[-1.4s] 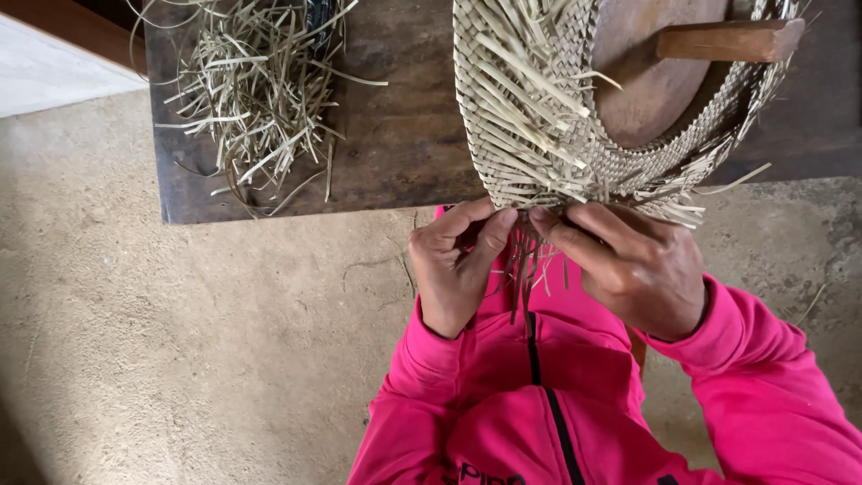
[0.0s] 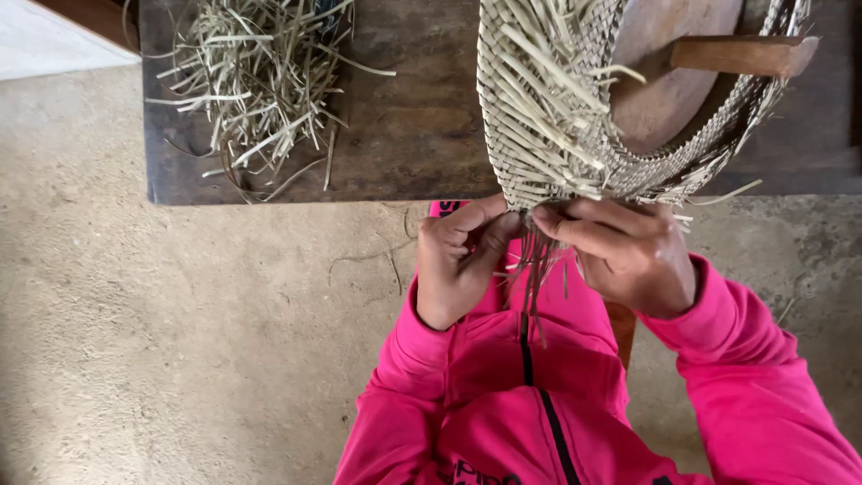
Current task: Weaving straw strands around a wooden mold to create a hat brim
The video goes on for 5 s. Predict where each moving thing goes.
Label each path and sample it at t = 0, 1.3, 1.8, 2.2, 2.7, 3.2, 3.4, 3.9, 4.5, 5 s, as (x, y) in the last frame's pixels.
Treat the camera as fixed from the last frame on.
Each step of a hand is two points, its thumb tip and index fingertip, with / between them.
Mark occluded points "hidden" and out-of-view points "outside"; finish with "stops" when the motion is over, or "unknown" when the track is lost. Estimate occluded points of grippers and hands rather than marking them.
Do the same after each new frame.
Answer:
left hand: (516, 218)/(523, 204) (513, 229)/(508, 224) (517, 217)/(513, 220) (519, 221)/(505, 214) (513, 208)/(500, 209) (525, 220)/(476, 177) (519, 216)/(463, 179) (507, 208)/(446, 184) (523, 217)/(507, 197) (534, 209)/(511, 184)
right hand: (561, 218)/(538, 227) (559, 220)/(552, 226) (557, 223)/(550, 226) (550, 226)/(545, 213) (565, 229)/(531, 213) (597, 233)/(540, 212) (611, 247)/(536, 214) (664, 234)/(609, 222) (588, 226)/(568, 222) (576, 211)/(556, 222)

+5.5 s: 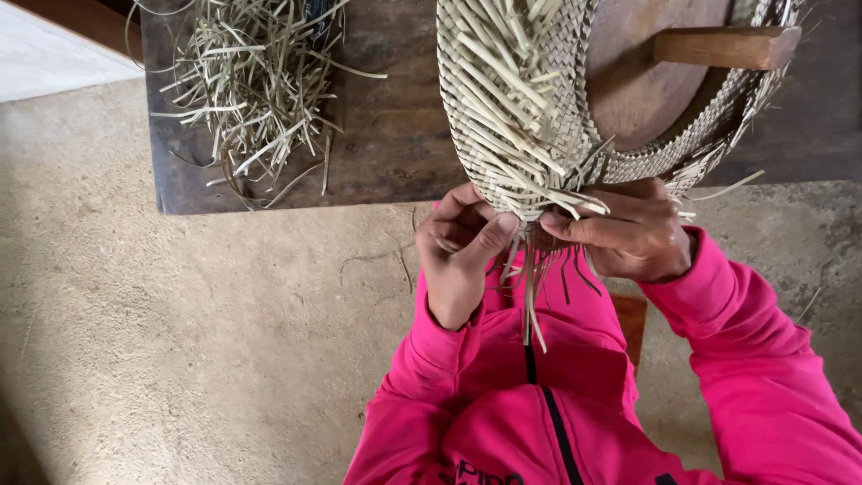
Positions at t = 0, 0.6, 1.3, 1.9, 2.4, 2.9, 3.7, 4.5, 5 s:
woven straw hat: (563, 102) (564, 107) (565, 120) (567, 117) (565, 111) (572, 112) (566, 107) stops
wooden hat mold with handle: (651, 62) (649, 65) (635, 76) (639, 72) (646, 70) stops
left hand: (514, 218)/(497, 198) (503, 224)/(493, 200) (495, 236)/(493, 210) (497, 234)/(496, 215) (489, 225)/(488, 209) (501, 231)/(503, 218) (479, 249)/(485, 224) (486, 228)/(492, 228) (487, 219)/(490, 224)
right hand: (563, 217)/(544, 228) (566, 243)/(534, 245) (573, 248)/(523, 235) (545, 238)/(524, 242) (555, 244)/(528, 250) (560, 221)/(535, 235) (539, 229)/(531, 233) (539, 228)/(529, 234) (536, 226)/(524, 230)

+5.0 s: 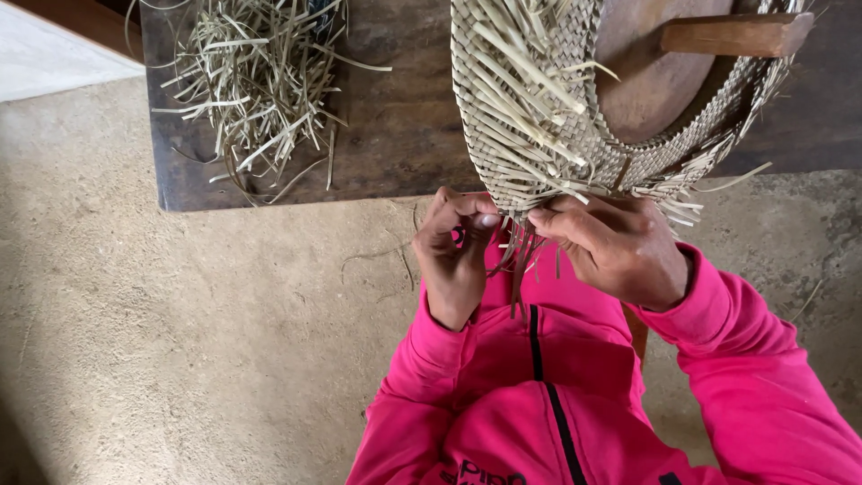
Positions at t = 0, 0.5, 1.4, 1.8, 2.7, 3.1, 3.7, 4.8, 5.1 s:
wooden hat mold with handle: (659, 54) (662, 50) (661, 51) (658, 57) (655, 62) (648, 65) (653, 63) (654, 60) (644, 65)
purple-handled weaving needle: hidden hidden hidden hidden (606, 250) (823, 261) hidden hidden hidden
left hand: (495, 209)/(498, 214) (489, 205)/(498, 227) (504, 214)/(486, 212) (509, 246)/(447, 182) (491, 208)/(437, 206) (484, 208)/(444, 187) (500, 232)/(493, 208) (508, 231)/(499, 219) (508, 228)/(508, 230)
right hand: (545, 216)/(532, 219) (542, 219)/(538, 224) (562, 232)/(525, 213) (597, 222)/(528, 213) (667, 237)/(587, 214) (773, 270)/(769, 277) (583, 225)/(541, 220) (581, 231)/(536, 229) (542, 228)/(528, 234)

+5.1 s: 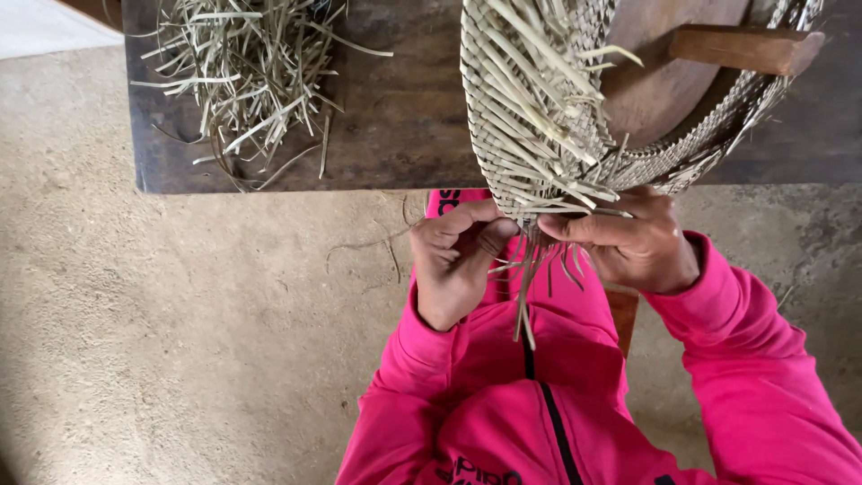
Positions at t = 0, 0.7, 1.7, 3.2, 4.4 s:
woven straw hat: (582, 104) (583, 102) (583, 104) (576, 103) (565, 100)
left hand: (516, 221)/(516, 224) (504, 242)/(519, 233) (501, 217)/(503, 220) (528, 221)/(446, 178) (481, 214)/(462, 194)
right hand: (550, 223)/(537, 229) (548, 224)/(545, 224) (550, 228)/(544, 228) (551, 236)/(526, 227) (594, 226)/(530, 210)

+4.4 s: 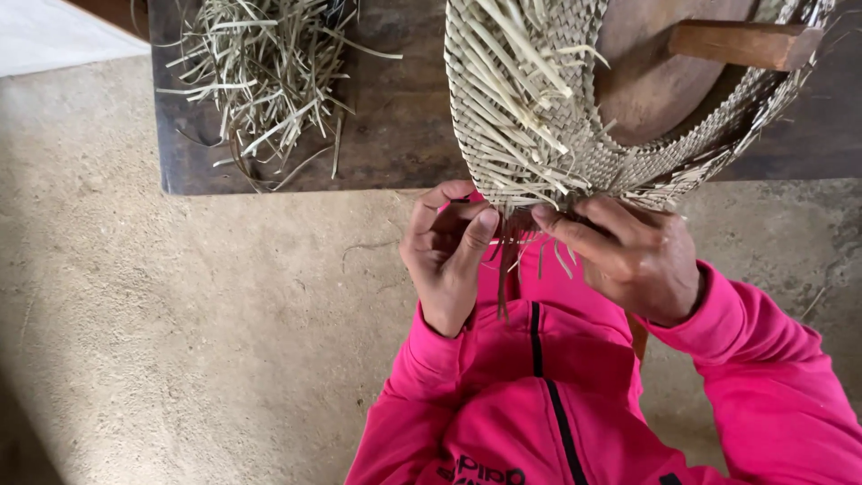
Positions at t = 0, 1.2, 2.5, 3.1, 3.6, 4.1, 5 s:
woven straw hat: (572, 98) (566, 97) (554, 102) (552, 103) (551, 104) (555, 101) (560, 101)
wooden hat mold with handle: (664, 55) (659, 55) (650, 60) (648, 62) (647, 63) (649, 62) (655, 61)
left hand: (488, 214)/(470, 194) (504, 215)/(488, 197) (483, 231)/(497, 242) (480, 218)/(486, 218) (478, 210)/(483, 213) (512, 218)/(482, 217) (496, 216)/(448, 186)
right hand: (605, 225)/(539, 210) (560, 229)/(524, 228) (531, 219)/(531, 224) (532, 219)/(526, 224) (534, 219)/(527, 224) (525, 222)/(519, 214) (634, 225)/(532, 211)

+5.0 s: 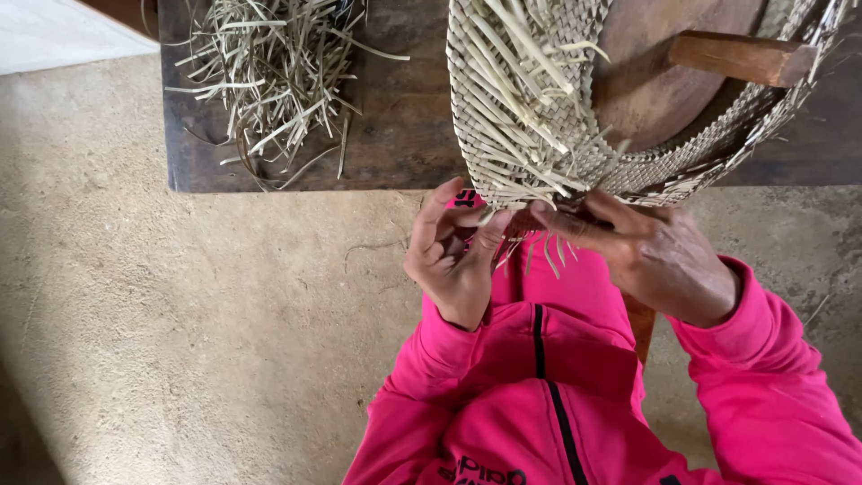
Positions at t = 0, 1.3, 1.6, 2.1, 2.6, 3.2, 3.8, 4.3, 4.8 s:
woven straw hat: (571, 101) (593, 139) (597, 129) (597, 129) (598, 100) (618, 57) outside outside (567, 36)
wooden hat mold with handle: (667, 62) (663, 90) (664, 85) (664, 85) (664, 85) (695, 45) outside outside outside
purple-handled weaving needle: hidden hidden hidden hidden hidden outside (796, 50) outside outside
left hand: (503, 217)/(456, 185) (471, 269)/(475, 266) (471, 301)/(471, 290) (491, 279)/(509, 280) (573, 185)/(548, 190) (436, 289)/(399, 231) (530, 136)/(526, 134) (539, 124)/(535, 128) (527, 185)/(520, 195)
right hand: (641, 228)/(540, 211) (583, 260)/(585, 235) (558, 281)/(553, 261) (566, 296)/(564, 299) (626, 300)/(589, 299) outside/(822, 117) (741, 6)/(742, 4) outside outside

